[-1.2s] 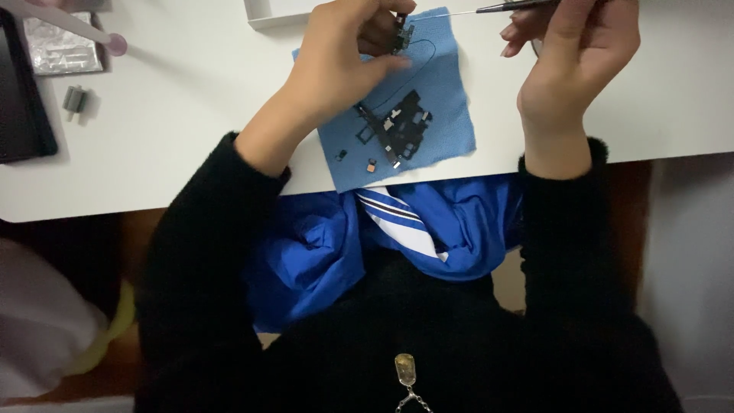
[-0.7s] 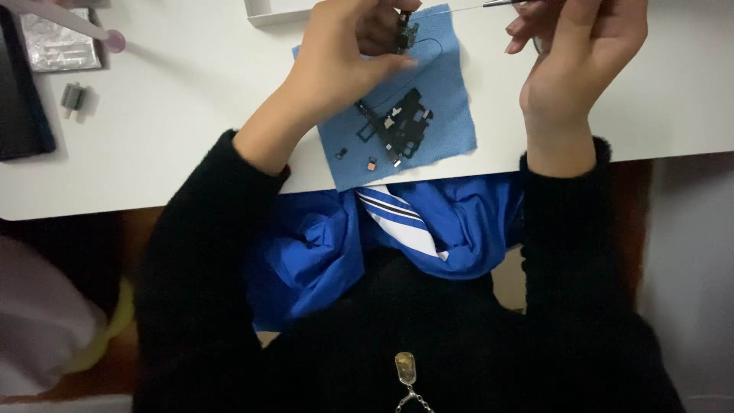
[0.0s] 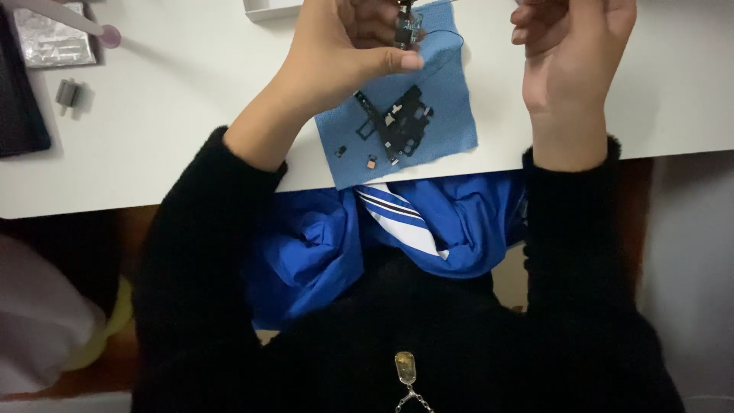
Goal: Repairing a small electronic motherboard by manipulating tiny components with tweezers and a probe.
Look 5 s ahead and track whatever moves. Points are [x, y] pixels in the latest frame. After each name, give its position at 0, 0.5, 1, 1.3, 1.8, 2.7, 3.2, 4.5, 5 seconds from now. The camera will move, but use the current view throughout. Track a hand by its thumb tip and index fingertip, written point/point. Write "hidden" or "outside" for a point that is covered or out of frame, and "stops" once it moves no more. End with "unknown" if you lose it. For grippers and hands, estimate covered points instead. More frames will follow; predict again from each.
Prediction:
black-handled needle probe: hidden hidden hidden hidden hidden [441, 8] [442, 8] outside [540, 6]
left hand: [414, 66]/[399, 18] [416, 70]/[402, 16] [417, 68]/[398, 15] [416, 66]/[402, 11] [417, 65]/[401, 17] [422, 71]/[408, 14] [425, 75]/[414, 16] [421, 64]/[409, 11] [419, 64]/[403, 14]
right hand: outside outside outside outside outside outside outside outside [574, 11]/outside

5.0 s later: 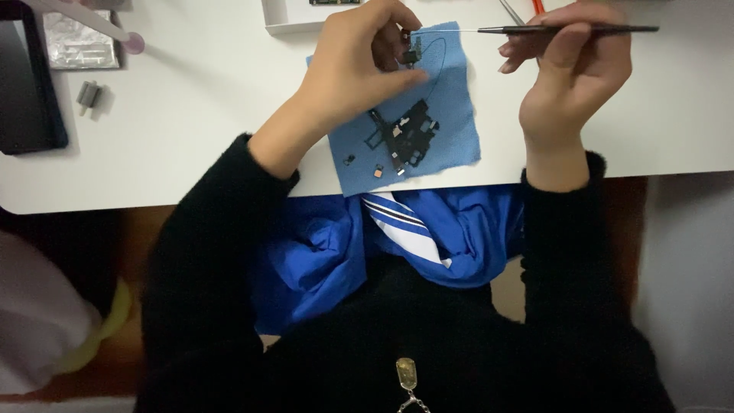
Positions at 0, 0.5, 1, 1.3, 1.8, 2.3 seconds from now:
black-handled needle probe: [544, 30] [534, 36] [532, 42] [528, 47] [541, 40] [535, 44]
right hand: [575, 36]/[553, 17] [562, 42]/[541, 31] [563, 45]/[539, 32] [557, 54]/[531, 39] [575, 47]/[553, 32] [565, 44]/[538, 36]

